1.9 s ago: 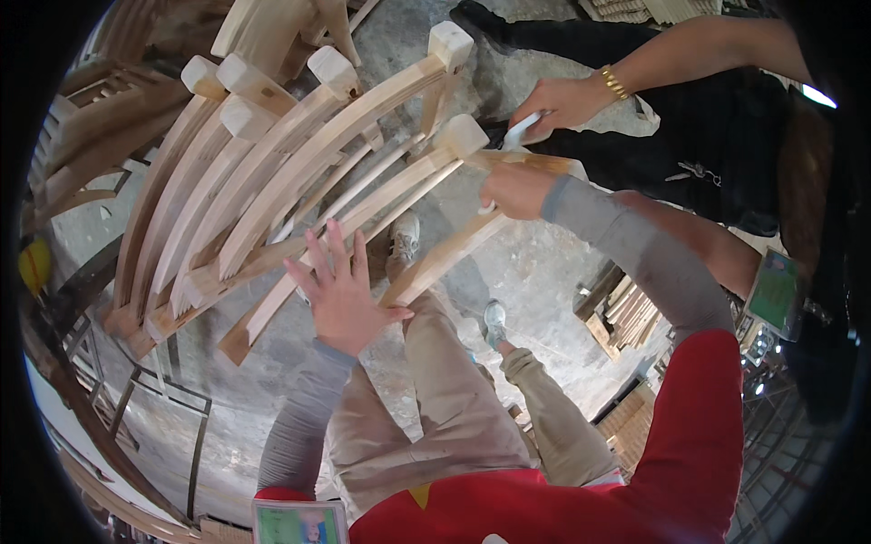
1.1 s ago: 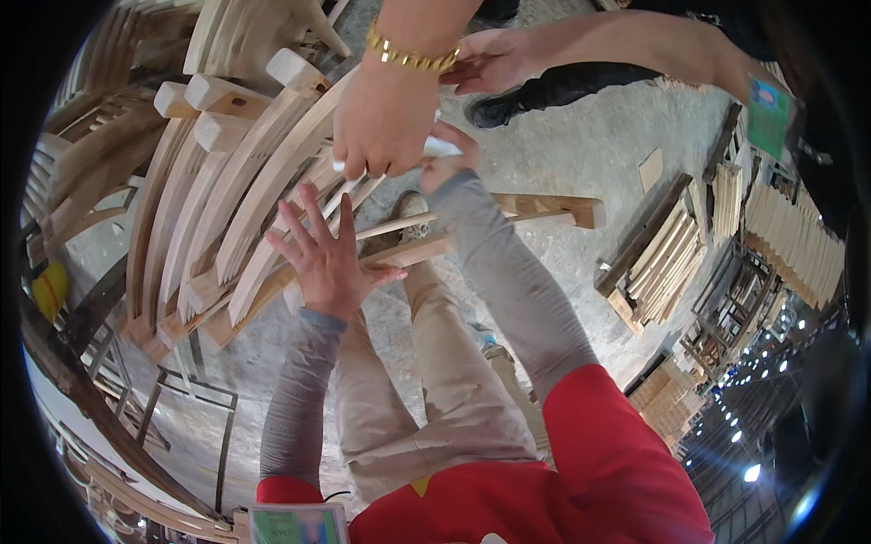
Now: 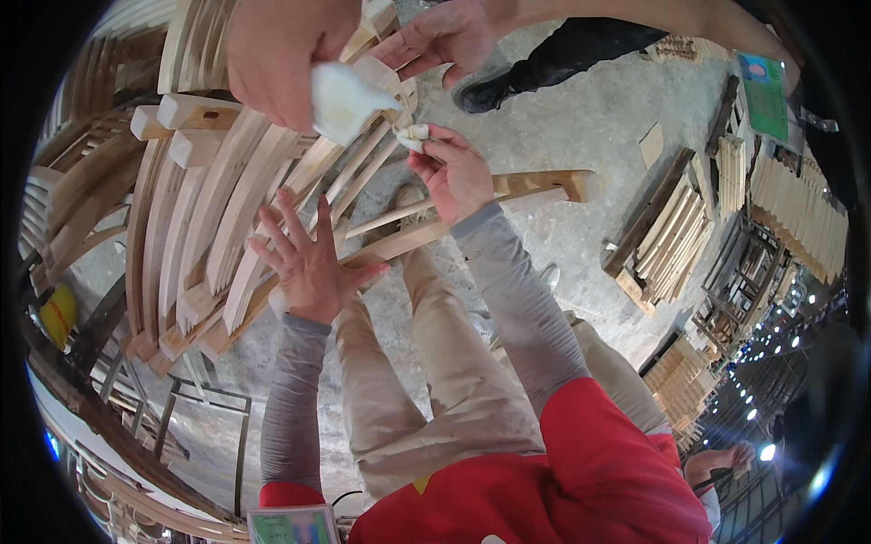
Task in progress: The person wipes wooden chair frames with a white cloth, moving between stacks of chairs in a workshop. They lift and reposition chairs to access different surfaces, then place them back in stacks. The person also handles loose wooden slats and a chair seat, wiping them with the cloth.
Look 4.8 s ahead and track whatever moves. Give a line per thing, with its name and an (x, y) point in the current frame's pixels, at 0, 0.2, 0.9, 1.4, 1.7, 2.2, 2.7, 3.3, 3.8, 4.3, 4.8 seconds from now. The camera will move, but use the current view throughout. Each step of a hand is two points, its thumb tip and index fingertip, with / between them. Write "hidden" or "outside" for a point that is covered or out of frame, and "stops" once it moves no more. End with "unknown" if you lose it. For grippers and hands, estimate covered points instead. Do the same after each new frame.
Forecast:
small white cloth: (411, 136) (408, 137) (407, 108) (388, 123) (388, 120) (404, 107) (427, 141) (456, 184) (522, 265) (544, 330) (555, 368)
wooden chair back frame: (288, 194) (291, 190) (284, 189) (278, 195) (277, 200) (273, 200) (295, 187) (307, 186) (309, 202) (319, 194) (319, 255)
wooden chair back frame: (422, 234) (418, 234) (405, 236) (384, 243) (382, 247) (395, 240) (446, 230) (447, 236) (455, 215) (467, 194) (469, 207)
left hand: (381, 265)/(318, 198) (380, 265)/(319, 197) (380, 261)/(322, 195) (384, 260)/(323, 196) (388, 263)/(324, 200) (386, 262)/(320, 199) (382, 260)/(320, 196) (375, 264)/(320, 199) (350, 255)/(331, 238) (314, 216)/(276, 178) (344, 282)/(318, 261)
right hand: (429, 138)/(423, 122) (425, 134)/(422, 122) (388, 112)/(398, 109) (397, 116)/(400, 115) (398, 117)/(401, 112) (418, 117)/(416, 112) (389, 119)/(390, 120) (468, 195)/(458, 181) (526, 260)/(521, 252) (554, 290)/(552, 285) (534, 395)/(533, 400)

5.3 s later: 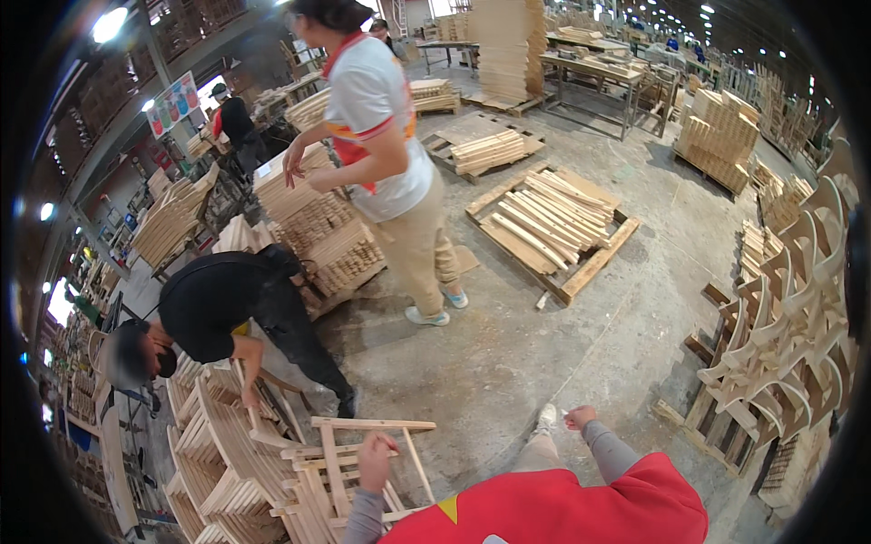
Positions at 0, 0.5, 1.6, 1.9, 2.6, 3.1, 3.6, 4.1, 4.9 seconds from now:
small white cloth: (565, 418) (668, 376) (613, 241) hidden hidden hidden hidden hidden (490, 149)
left hand: (387, 443)/(395, 447) (626, 144)/(641, 162) (464, 61)/(463, 63) (453, 61)/(447, 67) (482, 54)/(488, 60) (485, 54)/(486, 60) (451, 98)/(451, 102) (458, 179)/(460, 181) (426, 177)/(428, 179)
right hand: (566, 416)/(568, 415) (665, 375)/(665, 375) (611, 239)/(614, 239) (626, 241)/(628, 241) (635, 232)/(635, 232) (632, 227)/(631, 227) (604, 208)/(604, 209) (545, 169)/(545, 169) (487, 153)/(489, 151)

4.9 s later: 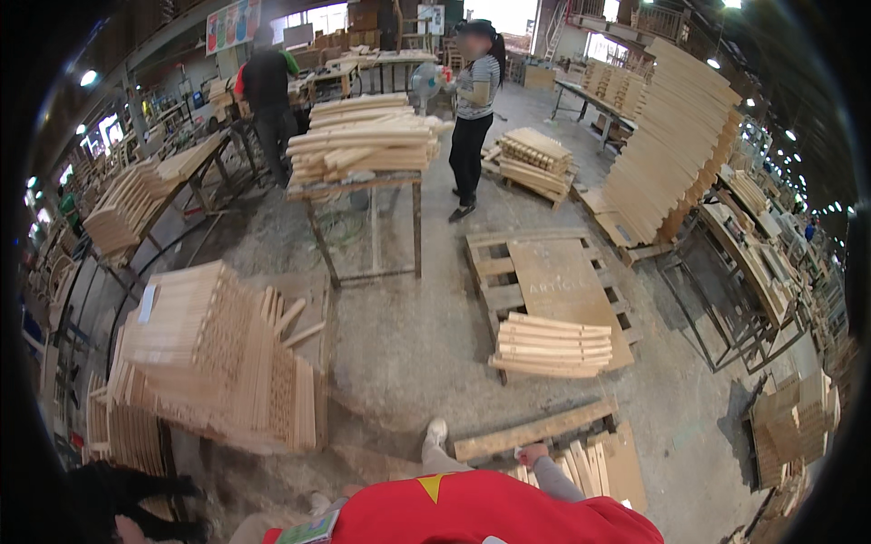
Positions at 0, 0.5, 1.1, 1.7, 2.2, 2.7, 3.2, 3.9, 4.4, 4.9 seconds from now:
small white cloth: (519, 453) (509, 373) hidden hidden hidden (465, 221) hidden hidden hidden hidden
left hand: (365, 486)/(366, 491) (372, 220)/(364, 206) (367, 109)/(369, 95) (381, 99)/(383, 88) (416, 106)/(412, 106) (391, 112)/(397, 108) (377, 104)/(381, 98) (397, 124)/(387, 118) (399, 131)/(394, 121) (407, 131)/(401, 125)
right hand: (509, 455)/(512, 456) (504, 369)/(505, 373) (490, 284)/(489, 287) (498, 259)/(499, 266) (492, 291)/(492, 297) (469, 220)/(471, 221) (507, 264)/(507, 268) (526, 278)/(530, 279) (515, 276)/(519, 277) (506, 275)/(510, 276)

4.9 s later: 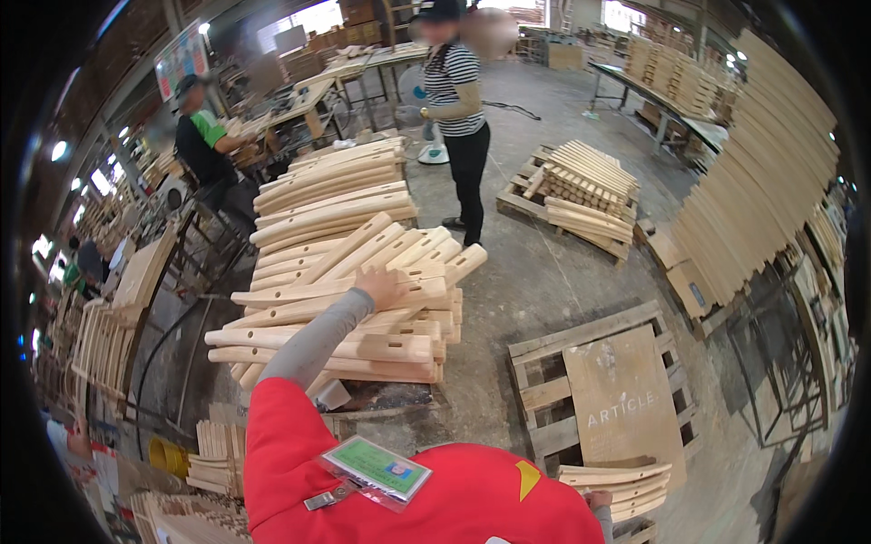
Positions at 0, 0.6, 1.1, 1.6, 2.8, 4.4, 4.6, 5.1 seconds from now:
left hand: (415, 294)/(403, 268) (584, 332)/(590, 292) (541, 392)/(536, 383) (362, 489)/(352, 485) outside unknown
right hand: (582, 493)/(588, 490) (568, 490)/(570, 491) (575, 518)/(578, 518) (586, 493)/(589, 494) (454, 509)/(456, 502) outside outside unknown

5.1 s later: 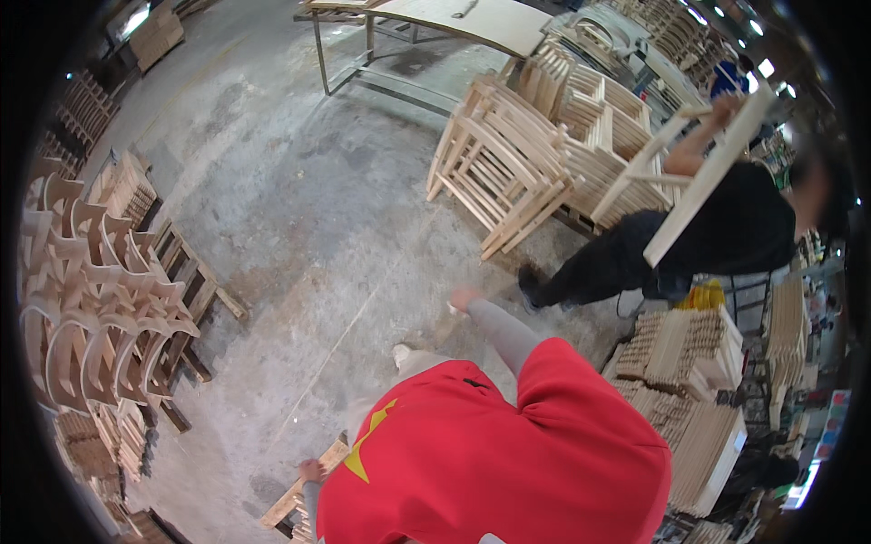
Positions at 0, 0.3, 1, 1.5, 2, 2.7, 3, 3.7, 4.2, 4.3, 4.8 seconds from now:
small white cloth: (453, 307) (367, 229) (428, 268) (426, 113) (396, 145) (299, 195) (304, 193) (233, 207) (210, 252) (214, 260) (180, 347)
left hand: (323, 446)/(327, 448) (283, 409)/(286, 416) (256, 130)/(259, 133) (299, 97)/(299, 101) (352, 43)/(352, 45) (413, 86)/(412, 88) (420, 93)/(419, 95) (389, 167)/(391, 166) (295, 295)/(302, 297) (312, 315)/(321, 313) (298, 461)/(305, 456)
right hand: (461, 297)/(464, 295) (366, 229)/(372, 223) (428, 257)/(427, 267) (426, 112)/(430, 115) (395, 148)/(396, 155) (302, 196)/(298, 207) (308, 186)/(303, 199) (238, 207)/(233, 213) (207, 253)/(204, 255) (215, 263)/(213, 265) (179, 348)/(178, 350)

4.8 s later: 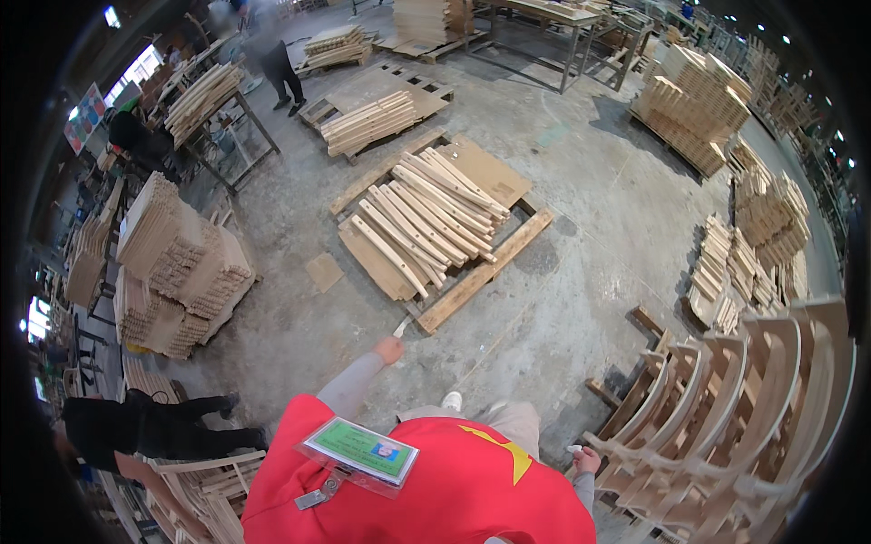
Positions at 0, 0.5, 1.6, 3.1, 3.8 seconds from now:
small white cloth: (574, 450) hidden hidden hidden (328, 501)
left hand: (404, 347)/(402, 349) (448, 337)/(442, 339) (540, 250)/(538, 258) (552, 457)/(557, 456) outside
right hand: (575, 451)/(581, 446) (643, 343)/(645, 342) (641, 209)/(641, 207) (449, 306)/(450, 297) (331, 501)/(326, 499)

